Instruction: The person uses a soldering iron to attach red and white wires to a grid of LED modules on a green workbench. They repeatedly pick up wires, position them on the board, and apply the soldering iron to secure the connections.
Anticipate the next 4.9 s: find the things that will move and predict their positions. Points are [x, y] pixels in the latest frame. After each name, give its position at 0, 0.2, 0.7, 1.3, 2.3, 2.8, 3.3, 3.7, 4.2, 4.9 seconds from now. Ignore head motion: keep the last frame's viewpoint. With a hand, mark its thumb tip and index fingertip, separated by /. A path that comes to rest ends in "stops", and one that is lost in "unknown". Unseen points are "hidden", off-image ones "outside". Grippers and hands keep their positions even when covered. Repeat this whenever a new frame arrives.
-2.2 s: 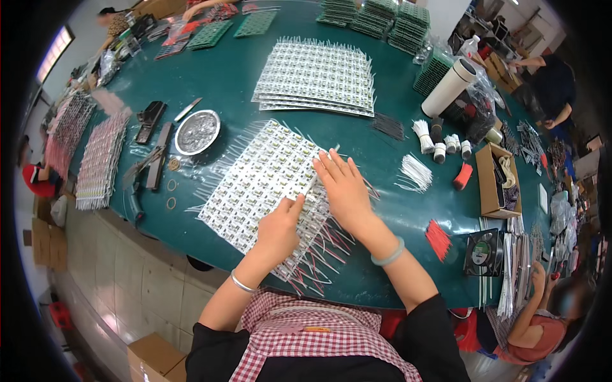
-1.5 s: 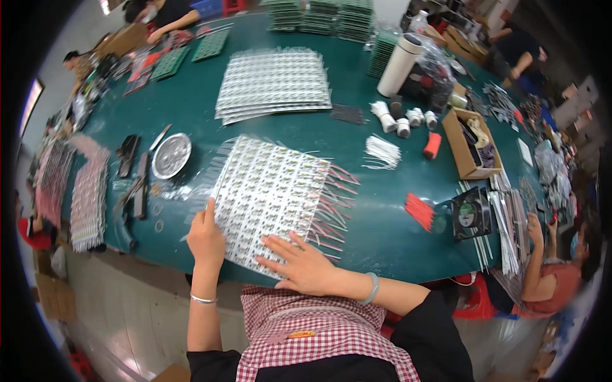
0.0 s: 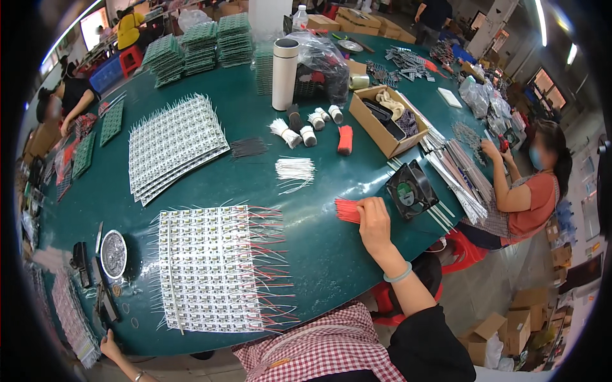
dark green soldering gun: [101, 315] [99, 342] [100, 354] [104, 377] [145, 245] [172, 236] [180, 237] [179, 237] [175, 236] [185, 239]
small bunch of red wires: [348, 210] [349, 210] hidden hidden [232, 212] stops
left hand: [109, 330]/[105, 336] [110, 343]/[111, 342] unknown
right hand: [359, 208]/[361, 205] [359, 206]/[359, 202] [320, 213]/[313, 208] [321, 220]/[316, 218] [247, 211]/[233, 208] [243, 217]/[230, 209] stops

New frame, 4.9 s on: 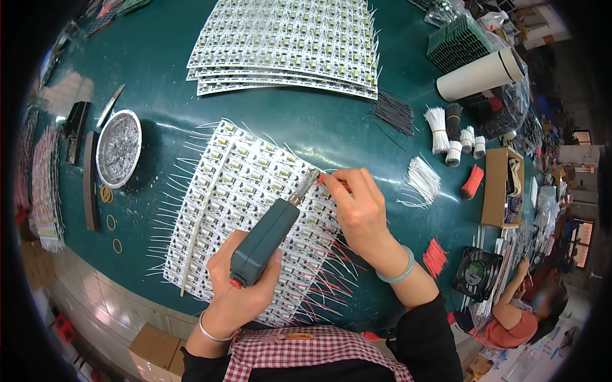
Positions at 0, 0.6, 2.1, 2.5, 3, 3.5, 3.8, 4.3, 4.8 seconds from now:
dark green soldering gun: [270, 234] [256, 239] [257, 248] [257, 248] [251, 250] [243, 254] [242, 259] [249, 262] [244, 264]
small bunch of red wires: [321, 179] [320, 178] [314, 191] [314, 191] [314, 191] [324, 193] [311, 202] stops
left hand: [275, 253]/[267, 250] [268, 259]/[260, 247] [266, 266]/[258, 257] [266, 264]/[258, 258] [263, 268]/[255, 257] [258, 273]/[249, 258] [258, 277]/[245, 261] [259, 278]/[251, 267] [257, 281]/[248, 270]
right hand: [335, 193]/[330, 177] [334, 192]/[328, 177] [332, 205]/[323, 189] [334, 205]/[324, 190] [330, 203]/[324, 190] [340, 205]/[335, 191] [330, 213]/[320, 200] [328, 214]/[317, 201] [324, 215]/[318, 202]

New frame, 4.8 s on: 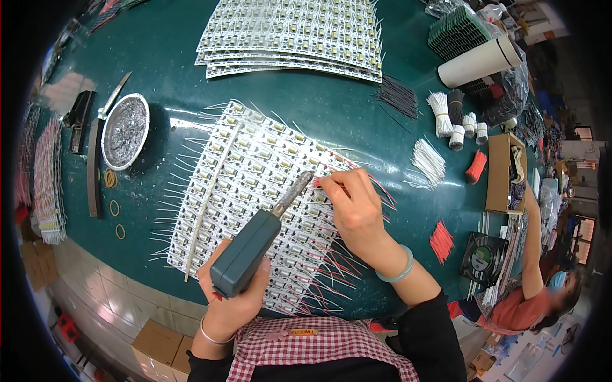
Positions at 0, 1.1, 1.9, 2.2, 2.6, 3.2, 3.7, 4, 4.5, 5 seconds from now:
dark green soldering gun: [251, 244] [247, 255] [240, 258] [239, 260] [238, 264] [248, 266] [239, 271] [244, 269] stops
small bunch of red wires: [317, 182] [311, 194] [310, 195] [311, 196] [307, 207] stops
left hand: [264, 261]/[256, 249] [260, 272]/[251, 256] [256, 273]/[247, 260] [254, 276]/[243, 259] [251, 281]/[242, 264] [256, 282]/[249, 273] stops
right hand: [332, 195]/[326, 180] [328, 209]/[319, 194] [324, 207]/[320, 194] [327, 209]/[322, 195] [326, 221]/[315, 208] [321, 220]/[313, 207] stops

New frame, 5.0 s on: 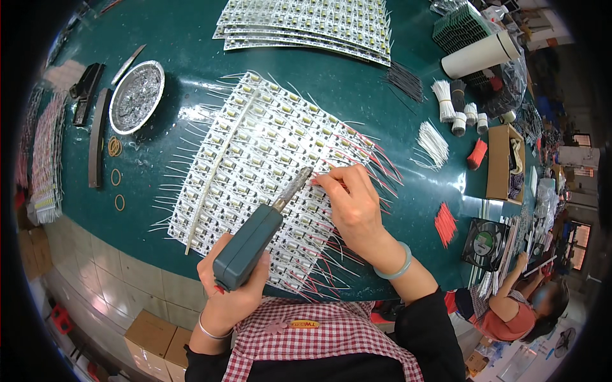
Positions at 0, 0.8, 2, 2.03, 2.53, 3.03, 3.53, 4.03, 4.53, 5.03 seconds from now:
dark green soldering gun: [253, 239] [239, 244] [251, 248] [251, 248] [243, 252] [232, 254] [229, 260] [236, 263] [242, 263] [231, 269]
small bunch of red wires: [315, 180] [340, 196] [309, 192] [309, 192] [310, 191] [315, 194] [307, 198] [303, 202] stops
left hand: [263, 255]/[258, 247] [256, 262]/[242, 244] [258, 265]/[251, 258] [258, 265]/[251, 258] [253, 266]/[248, 258] [250, 272]/[240, 253] [246, 276]/[235, 258] [247, 278]/[241, 264] [250, 276]/[244, 268] [244, 281]/[238, 267]
right hand: [330, 193]/[325, 179] [360, 205]/[349, 194] [332, 204]/[319, 189] [331, 204]/[319, 189] [331, 203]/[320, 188] [333, 207]/[324, 193] [322, 210]/[316, 199] [321, 216]/[312, 203] [321, 222]/[312, 204] [318, 218]/[311, 204]

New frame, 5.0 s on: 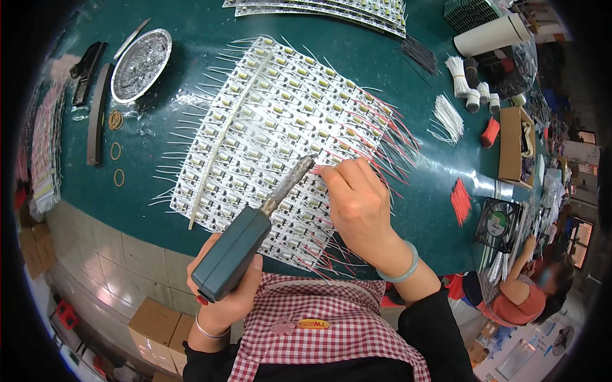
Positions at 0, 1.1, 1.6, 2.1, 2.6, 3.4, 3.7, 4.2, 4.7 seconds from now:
dark green soldering gun: [239, 244] [238, 251] [244, 251] [245, 252] [239, 255] [234, 265] [239, 264] [229, 268] [226, 269]
small bunch of red wires: [318, 170] [314, 181] [314, 181] [312, 182] [311, 184] [304, 198] [307, 197] [307, 197] [310, 203]
left hand: [253, 257]/[247, 242] [252, 266]/[242, 250] [253, 266]/[245, 254] [254, 265]/[247, 257] [251, 268]/[243, 255] [246, 277]/[238, 265] [250, 275]/[240, 265] [243, 278]/[234, 267] [241, 280]/[231, 266]
right hand: [334, 187]/[327, 171] [333, 194]/[325, 181] [336, 197]/[324, 183] [331, 198]/[323, 183] [331, 196]/[323, 183] [321, 210]/[314, 197] [320, 207]/[317, 196] [320, 207]/[316, 196] [321, 212]/[319, 204]

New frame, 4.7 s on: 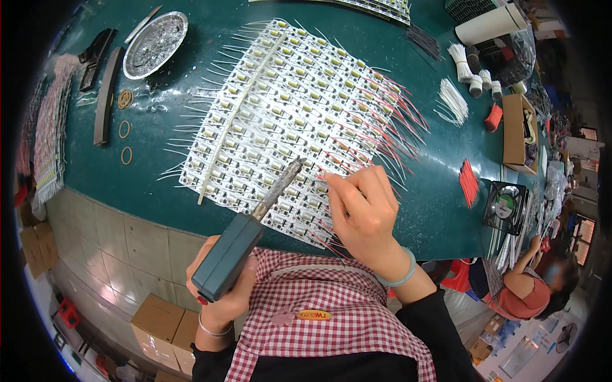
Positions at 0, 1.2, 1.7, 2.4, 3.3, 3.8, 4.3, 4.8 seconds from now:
dark green soldering gun: [235, 248] [236, 254] [240, 254] [236, 257] [235, 264] [240, 263] [231, 267] [229, 269]
small bunch of red wires: [323, 177] [314, 183] [311, 184] [311, 184] [309, 196] [310, 196] [309, 195] [345, 212]
left hand: [250, 260]/[241, 245] [251, 270]/[240, 253] [251, 269]/[242, 257] [248, 271]/[240, 260] [248, 279]/[239, 266] [249, 277]/[242, 267] [244, 280]/[236, 268] [245, 283]/[234, 269]
right hand: [333, 187]/[332, 177] [328, 191]/[322, 186] [325, 191]/[319, 186] [326, 192]/[321, 184] [320, 201]/[318, 197] [320, 202]/[318, 197] [320, 202]/[318, 198] [357, 216]/[356, 213]

